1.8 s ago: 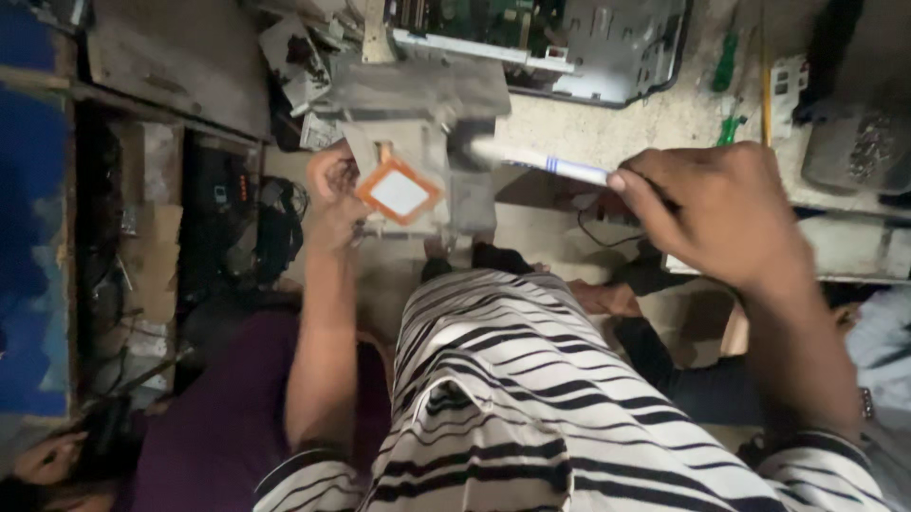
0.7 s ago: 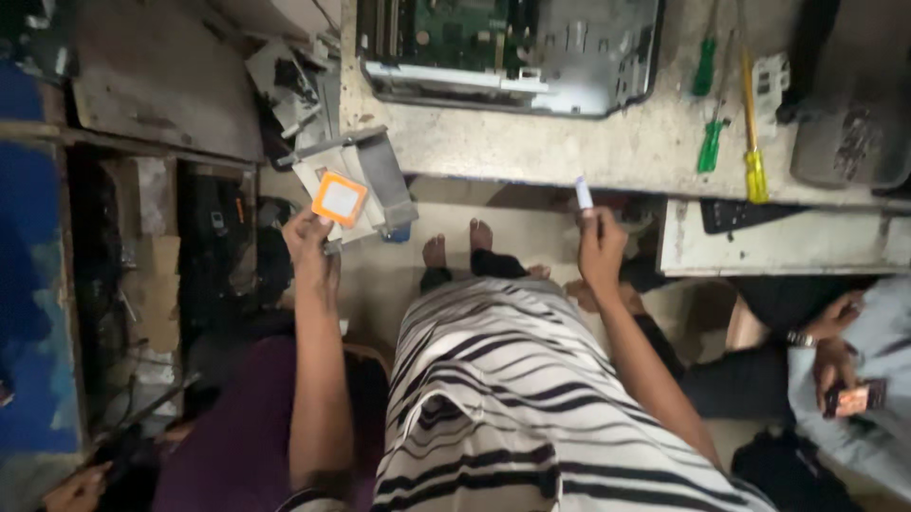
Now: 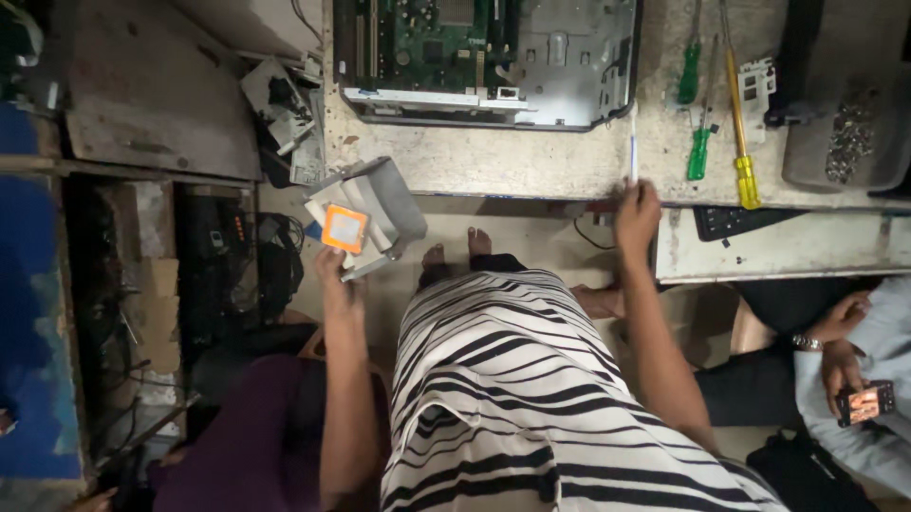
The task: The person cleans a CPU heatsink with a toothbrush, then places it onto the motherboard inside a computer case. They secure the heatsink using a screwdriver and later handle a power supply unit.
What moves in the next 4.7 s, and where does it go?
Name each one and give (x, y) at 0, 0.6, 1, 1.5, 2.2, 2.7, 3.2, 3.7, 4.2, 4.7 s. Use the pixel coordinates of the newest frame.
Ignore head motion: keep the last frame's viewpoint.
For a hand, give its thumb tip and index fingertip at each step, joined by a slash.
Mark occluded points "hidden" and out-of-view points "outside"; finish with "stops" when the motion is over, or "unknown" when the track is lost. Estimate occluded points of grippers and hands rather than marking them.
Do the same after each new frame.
CPU heatsink with dark shroud and copper base: (366, 218) (390, 236) (344, 209) (341, 174) (331, 166) (315, 149) (327, 166) (318, 159) (285, 175) (267, 192)
open computer case with motherboard: (487, 57) (491, 47) (503, 44) (506, 20) (503, 38) (500, 29) (511, 39) (520, 79) (517, 69) (542, 63)
left hand: (335, 240)/(328, 230) (363, 256)/(358, 241) (313, 238)/(318, 215) (311, 205)/(296, 182) (301, 200)/(304, 173) (286, 184)/(287, 159) (295, 201)/(286, 184) (292, 198)/(293, 176) (266, 211)/(264, 187) (248, 238)/(251, 213)
right hand: (632, 171)/(629, 172) (459, 124)/(473, 95) (472, 146)/(492, 130) (481, 168)/(492, 147) (480, 169)/(497, 149) (461, 162)/(481, 141) outside (651, 15)/(674, 25) (550, 7)/(531, 5) (427, 158)/(430, 146)

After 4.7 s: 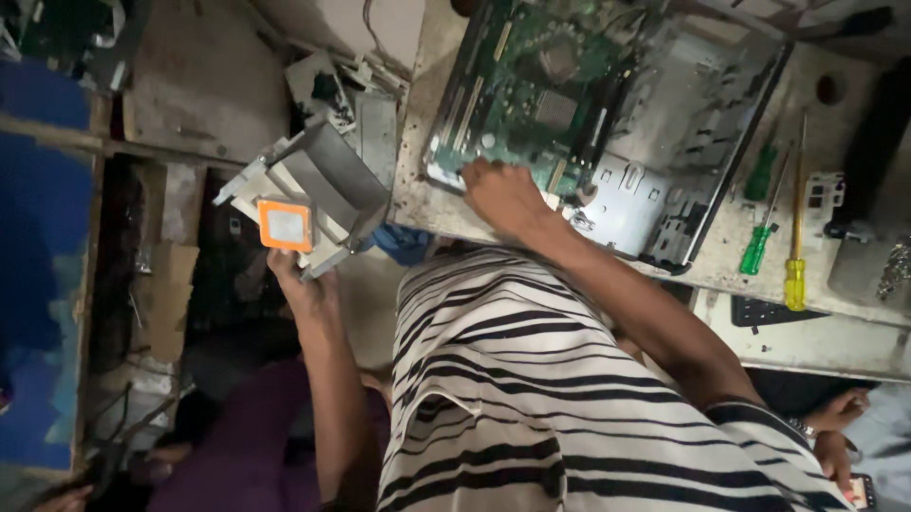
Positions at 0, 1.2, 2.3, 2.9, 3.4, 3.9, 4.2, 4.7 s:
CPU heatsink with dark shroud and copper base: (307, 199) (537, 115) (506, 125) (507, 93) (543, 65) (543, 67) (538, 68) (530, 54)
left hand: (283, 244)/(287, 217) (494, 163)/(516, 130) (484, 198)/(532, 105) (488, 161)/(539, 43) (523, 122)/(587, 25) (527, 123)/(591, 24) (520, 128)/(579, 35) (503, 118)/(557, 9)
right hand: (473, 190)/(477, 179) (543, 231)/(612, 89) (576, 130)/(606, 114) (612, 116)/(614, 103) (603, 112)/(614, 110) (599, 112)/(614, 112) (595, 116)/(610, 113) (593, 118)/(607, 116)

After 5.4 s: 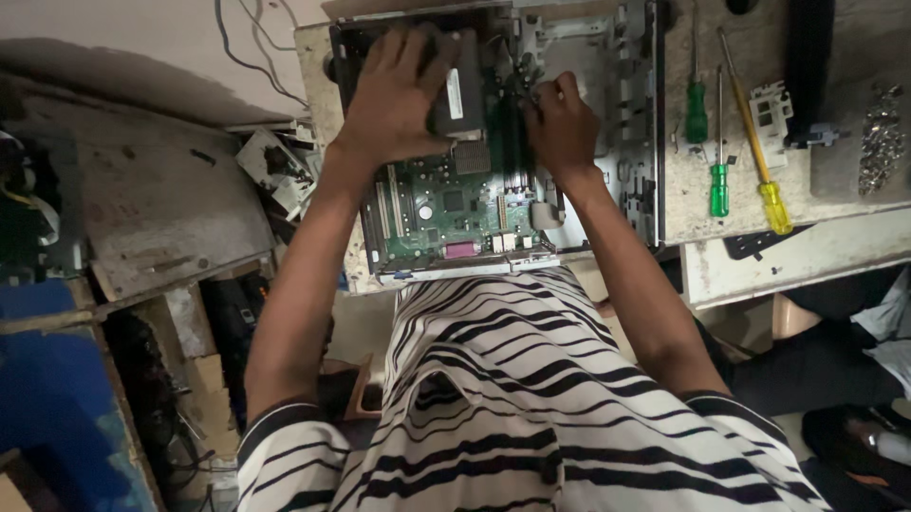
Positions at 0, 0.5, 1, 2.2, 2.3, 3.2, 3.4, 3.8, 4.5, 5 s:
CPU heatsink with dark shroud and copper base: (434, 85) (450, 84) (447, 86) (447, 100) (445, 100) (448, 77) (450, 71) (453, 80) (449, 86) (446, 82)
left hand: (444, 147)/(455, 43) (459, 142)/(472, 41) (453, 143)/(470, 42) (454, 151)/(475, 58) (455, 150)/(475, 61) (455, 133)/(476, 37) (458, 127)/(477, 30) (457, 139)/(480, 43) (458, 142)/(479, 46) (452, 132)/(474, 44)

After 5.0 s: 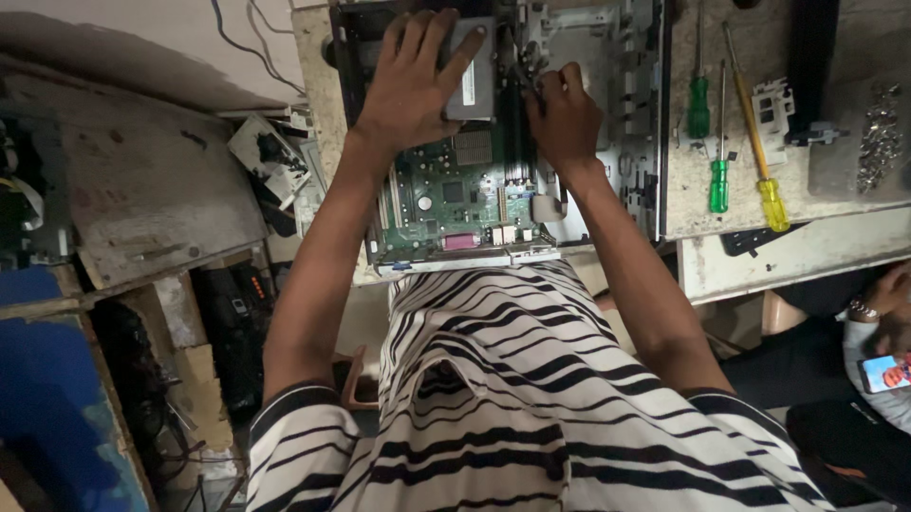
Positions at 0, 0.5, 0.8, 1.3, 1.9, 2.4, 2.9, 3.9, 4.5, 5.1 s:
CPU heatsink with dark shroud and copper base: (446, 71) (446, 78) (456, 93) (458, 156) (445, 107) (445, 102) (446, 105) (448, 91) (447, 65) (448, 64)
left hand: (451, 122)/(476, 32) (451, 129)/(478, 40) (448, 160)/(434, 53) (451, 218)/(420, 101) (444, 164)/(447, 79) (452, 137)/(478, 79) (455, 139)/(473, 93) (455, 141)/(478, 62) (464, 126)/(476, 24) (414, 74)/(433, 30)
right hand: (526, 91)/(541, 84) (525, 92)/(539, 82) (523, 93)/(536, 82) (529, 97)/(542, 85) (521, 93)/(535, 84) (521, 95)/(534, 85) (519, 94)/(533, 85) (519, 90)/(534, 80) (519, 93)/(534, 83) (479, 84)/(488, 60)

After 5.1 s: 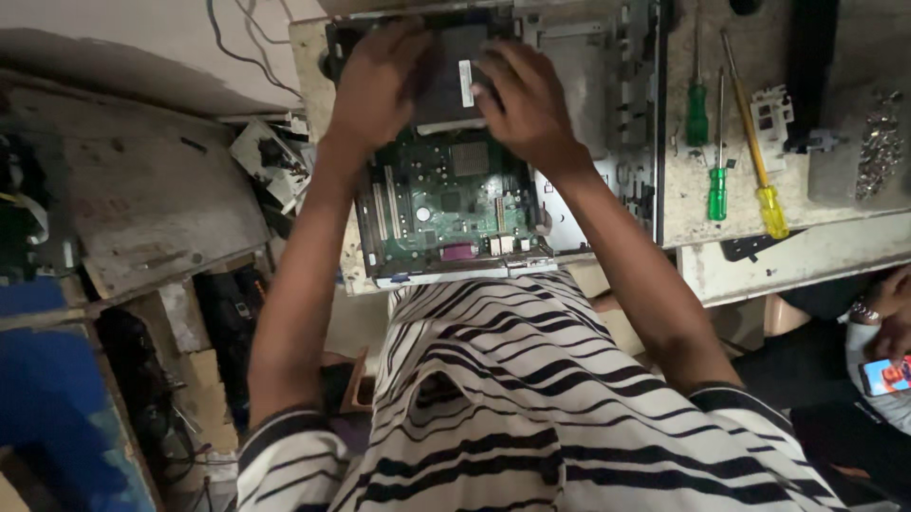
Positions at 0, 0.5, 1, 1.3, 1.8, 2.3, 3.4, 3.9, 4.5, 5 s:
long yellow screwdriver: (754, 139) (754, 139) (754, 139) (754, 139) (754, 139) (739, 134) (782, 124) (698, 80) (654, 113) (634, 145)
left hand: (412, 82)/(431, 38) (415, 84)/(426, 39) (387, 193)/(380, 155) (375, 197)/(357, 160) (364, 199)/(345, 166) (354, 205)/(338, 174) (409, 142)/(394, 93) (440, 88)/(440, 35) stops
right hand: (477, 91)/(486, 68) (457, 81)/(472, 68) (611, 195)/(612, 185) (674, 168)/(671, 172) (671, 86)/(686, 91) (749, 175)/(773, 169) outside (794, 38)/(815, 16) (630, 41)/(643, 26) (578, 107)/(595, 96)

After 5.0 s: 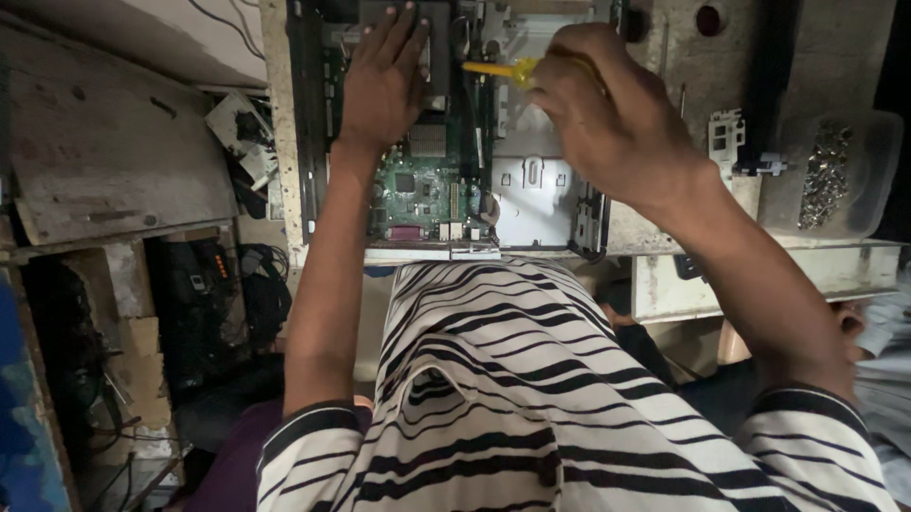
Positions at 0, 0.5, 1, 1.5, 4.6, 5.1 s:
long yellow screwdriver: (515, 71) (531, 45) (532, 41) (521, 44) outside (451, 12)
left hand: (418, 74)/(423, 23) (493, 148)/(476, 109) (533, 149)/(511, 109) (531, 151)/(506, 113) outside outside
right hand: (534, 94)/(550, 83) (566, 78)/(584, 67) (557, 69)/(574, 61) (540, 74)/(554, 63) unknown

